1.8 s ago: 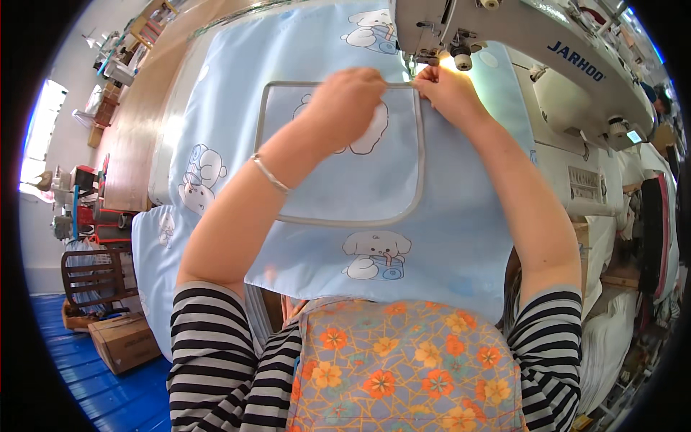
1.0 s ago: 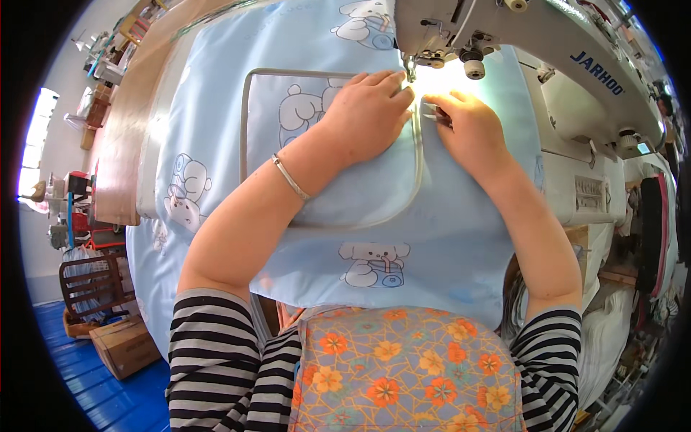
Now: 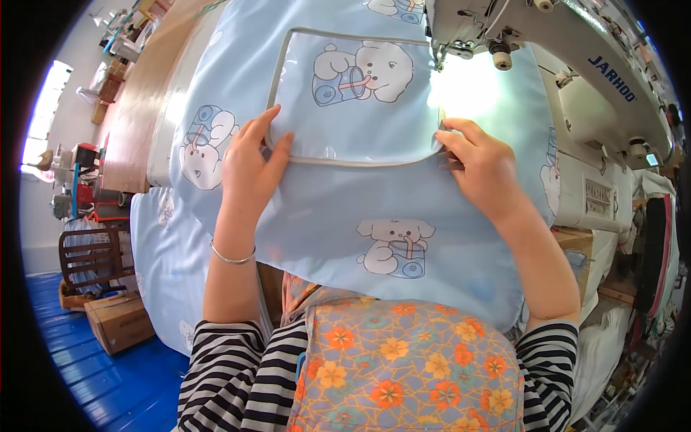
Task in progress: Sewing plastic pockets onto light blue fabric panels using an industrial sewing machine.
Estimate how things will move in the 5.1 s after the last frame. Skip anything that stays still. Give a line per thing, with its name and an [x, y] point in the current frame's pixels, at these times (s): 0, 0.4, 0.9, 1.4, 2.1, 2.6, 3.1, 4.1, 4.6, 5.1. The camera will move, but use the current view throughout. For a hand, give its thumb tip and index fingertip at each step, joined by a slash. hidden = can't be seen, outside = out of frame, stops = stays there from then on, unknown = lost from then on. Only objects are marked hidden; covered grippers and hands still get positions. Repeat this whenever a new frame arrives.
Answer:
light blue puppy-print fabric panel: [356, 117] [356, 114] [361, 103] [354, 101] [362, 103] [364, 98] [361, 82] [355, 87] [356, 95] [358, 104]
clear plastic pocket with gray trim: [356, 102] [356, 100] [356, 86] [359, 85] [360, 89] [360, 79] [359, 54] [342, 60] [343, 78] [347, 94]
dark metal thread snips: [449, 161] [444, 165] [440, 156] [450, 166] [550, 254] [535, 275] [492, 305] [571, 211] [545, 248] [569, 252]
left hand: [284, 138]/[273, 113] [179, 192]/[181, 188] [258, 142]/[253, 116] [316, 136]/[314, 122] [414, 143]/[439, 123] [406, 130]/[433, 118] [404, 93]/[429, 88] [410, 88]/[423, 76] [419, 89]/[424, 78] [426, 99]/[428, 83]
right hand: [457, 156]/[443, 137] [453, 161]/[439, 138] [450, 151]/[437, 131] [452, 159]/[440, 142] [534, 247]/[541, 236] [515, 273]/[517, 261] [495, 292]/[500, 282] [559, 204]/[576, 184] [531, 232]/[554, 212] [553, 243]/[555, 226]

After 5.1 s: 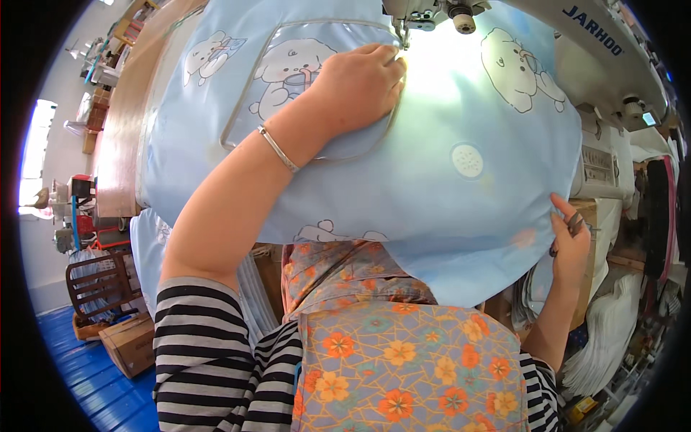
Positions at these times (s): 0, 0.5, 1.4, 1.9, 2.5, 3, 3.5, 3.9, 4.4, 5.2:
light blue puppy-print fabric panel: [329, 97] [334, 90] [336, 71] [334, 60] [322, 74] [319, 93] [331, 91] [325, 90] [327, 87] [331, 57]
clear plastic pocket with gray trim: [315, 89] [325, 79] [328, 52] [325, 40] [310, 54] [312, 81] [330, 83] [321, 78] [322, 75] [322, 35]
dark metal thread snips: [572, 225] [585, 218] [498, 264] [564, 225] [465, 249] [542, 209] [569, 123] [431, 139] [426, 140] [424, 88]
left hand: [397, 81]/[398, 65] [398, 86]/[403, 66] [391, 89]/[403, 76] [382, 70]/[396, 61] [385, 68]/[393, 57] [386, 77]/[396, 66] [394, 83]/[400, 65] [342, 149]/[354, 125] [243, 149]/[253, 134] [248, 91]/[258, 82]
right hand: [554, 216]/[555, 198] [563, 210]/[572, 185] [506, 238]/[518, 225] [544, 202]/[566, 192] [449, 237]/[451, 222] [519, 201]/[516, 195] [549, 122]/[543, 116] [441, 123]/[423, 108] [435, 128]/[416, 116] [429, 89]/[413, 72]

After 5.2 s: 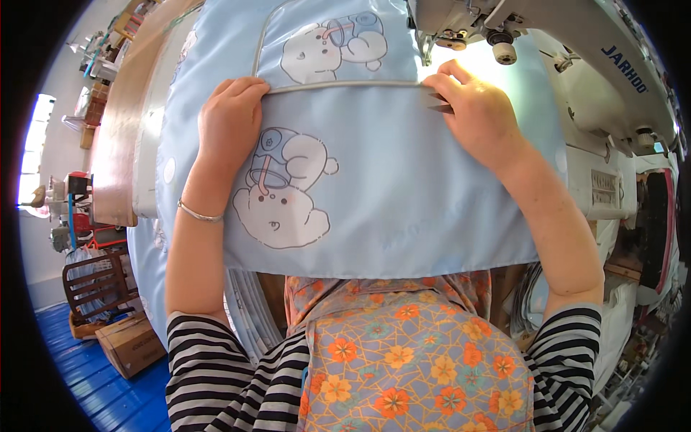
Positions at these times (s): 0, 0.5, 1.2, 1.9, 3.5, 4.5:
light blue puppy-print fabric panel: [345, 65] [343, 50] [322, 65] [308, 58] outside hidden
clear plastic pocket with gray trim: [339, 41] [336, 23] [321, 28] [321, 28] outside hidden
light blue puppy-print fabric panel: [147, 275] [147, 275] [147, 275] [147, 275] [147, 275] [178, 292]
dark metal thread snips: [442, 104] [461, 99] [320, 92] [471, 138] [515, 194] [547, 160]
left hand: [253, 97]/[264, 87] [256, 78]/[267, 68] [252, 81]/[251, 77] [329, 190]/[331, 143] [312, 22]/[314, 13] [225, 249]/[221, 247]
right hand: [447, 104]/[432, 86] [467, 100]/[450, 82] [316, 101]/[317, 82] [458, 137]/[457, 123] [511, 186]/[508, 169] [540, 152]/[542, 139]

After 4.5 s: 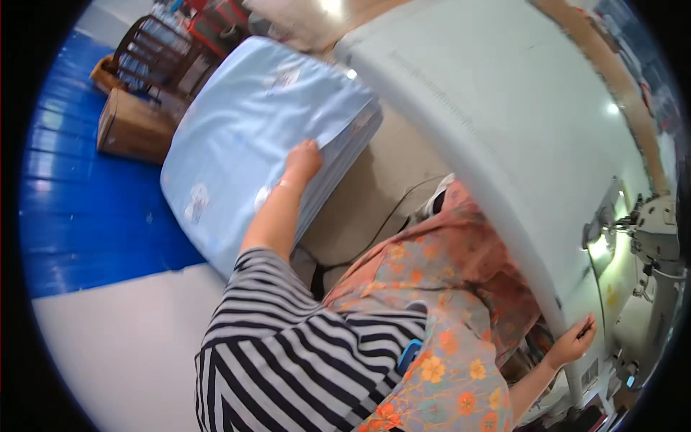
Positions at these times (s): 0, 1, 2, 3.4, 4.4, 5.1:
light blue puppy-print fabric panel: [259, 146] [516, 136] [595, 276] [574, 260] [567, 301] [578, 299]
dark metal thread snips: [585, 328] [529, 293] hidden hidden hidden hidden
left hand: [317, 152]/[315, 147] [580, 179]/[583, 173] [442, 36]/[429, 15] [371, 46]/[367, 30] [522, 282]/[567, 275] [522, 285]/[564, 281]
right hand: [588, 321]/[593, 315] [535, 290]/[545, 262] [548, 366]/[552, 358] [563, 360]/[570, 351] [507, 367]/[507, 364] [490, 396]/[489, 395]

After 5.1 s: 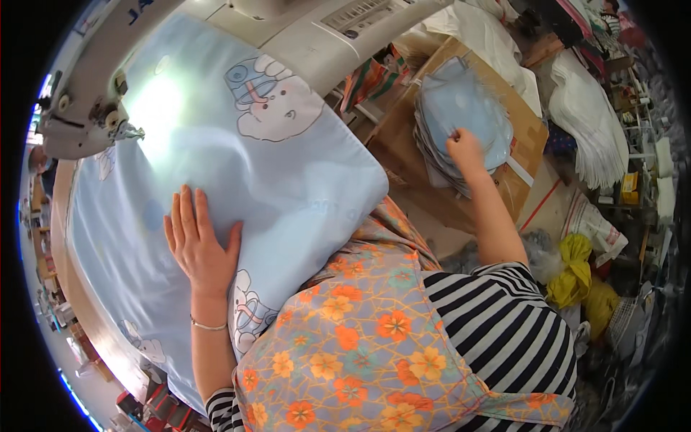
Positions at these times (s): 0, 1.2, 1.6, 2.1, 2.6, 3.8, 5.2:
light blue puppy-print fabric panel: [189, 184] [173, 246] [173, 246] [173, 246] [170, 226] [161, 221] [152, 216]
clear plastic pocket with gray trim: [466, 113] [165, 284] [150, 294] [147, 271] [143, 244] [115, 250] [109, 243]
dark metal thread snips: hidden [196, 158] [179, 139] [158, 123] [174, 133] [205, 170] [205, 178]
left hand: [230, 222]/[197, 188] [161, 172]/[161, 167] [153, 184]/[156, 179] [135, 180]/[135, 171] [168, 159]/[160, 142] [142, 229]/[135, 215] [159, 201]/[148, 182]
right hand: [453, 137]/[454, 136] [188, 173]/[173, 170] [169, 169]/[167, 167] [158, 150]/[165, 144] [174, 130]/[164, 130] [208, 163]/[183, 167] [207, 167]/[185, 174]

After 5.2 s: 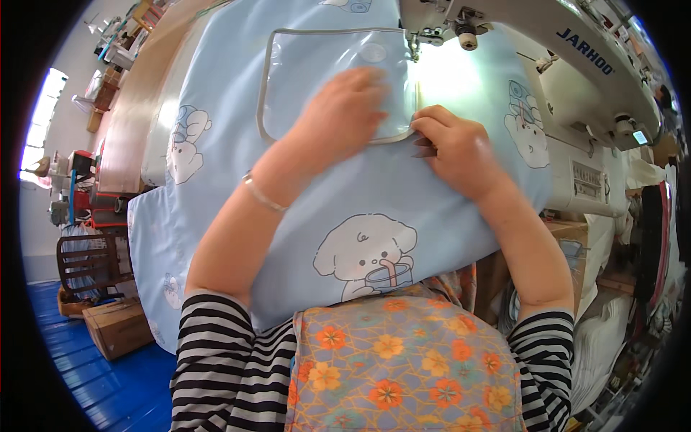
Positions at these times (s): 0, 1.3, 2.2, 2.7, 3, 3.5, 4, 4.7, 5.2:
light blue puppy-print fabric panel: [345, 108] [346, 97] [349, 80] [347, 78] [343, 80] [339, 84] [334, 93] [341, 100] [347, 95]
clear plastic pocket with gray trim: [337, 86] [336, 70] [340, 56] [337, 53] [328, 64] [324, 68] [320, 78] [329, 86] [338, 78]
dark metal thread snips: [425, 148] [539, 244] [477, 287] [547, 245] [580, 172] [542, 215] [554, 207] [582, 190] [555, 240]
left hand: [371, 109]/[380, 86] [403, 105]/[415, 90] [389, 94]/[411, 81] [388, 79]/[405, 71] [391, 82]/[406, 74] [390, 79]/[404, 72] [393, 82]/[403, 72] [398, 91]/[404, 76] [413, 117]/[414, 90]
right hand: [432, 143]/[418, 126] [516, 240]/[524, 233] [487, 265]/[493, 258] [531, 225]/[545, 218] [565, 167]/[581, 159] [525, 209]/[532, 186] [535, 198]/[544, 173] [564, 188]/[560, 176] [540, 232]/[546, 212]

